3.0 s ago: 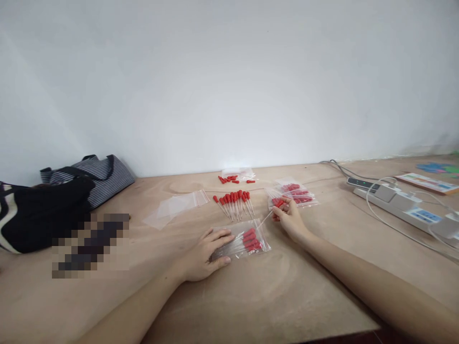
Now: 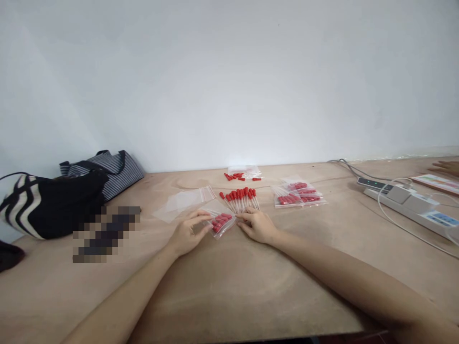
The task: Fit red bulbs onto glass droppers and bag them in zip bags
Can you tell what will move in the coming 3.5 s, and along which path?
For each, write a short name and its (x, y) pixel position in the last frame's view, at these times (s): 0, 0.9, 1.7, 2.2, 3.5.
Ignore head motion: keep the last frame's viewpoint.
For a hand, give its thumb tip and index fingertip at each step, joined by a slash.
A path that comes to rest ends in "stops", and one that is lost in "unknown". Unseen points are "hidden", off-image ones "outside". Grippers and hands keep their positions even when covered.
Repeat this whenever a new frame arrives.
clear zip bag of red-bulb droppers: (219, 222) (212, 214) (210, 211) (213, 212) (213, 213)
left hand: (211, 225)/(214, 220) (206, 227)/(204, 233) (207, 227)/(204, 234) (205, 227)/(205, 228) (210, 224)/(214, 227)
right hand: (242, 224)/(236, 218) (227, 221)/(229, 222) (210, 225)/(214, 223) (228, 224)/(227, 219) (224, 222)/(226, 225)

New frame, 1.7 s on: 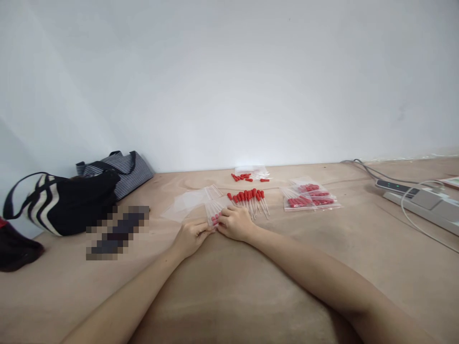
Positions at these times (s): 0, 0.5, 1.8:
left hand: (214, 228)/(212, 236) (213, 228)/(213, 229) (218, 226)/(221, 228)
right hand: (217, 226)/(221, 224) (236, 225)/(234, 220) (231, 224)/(234, 226)

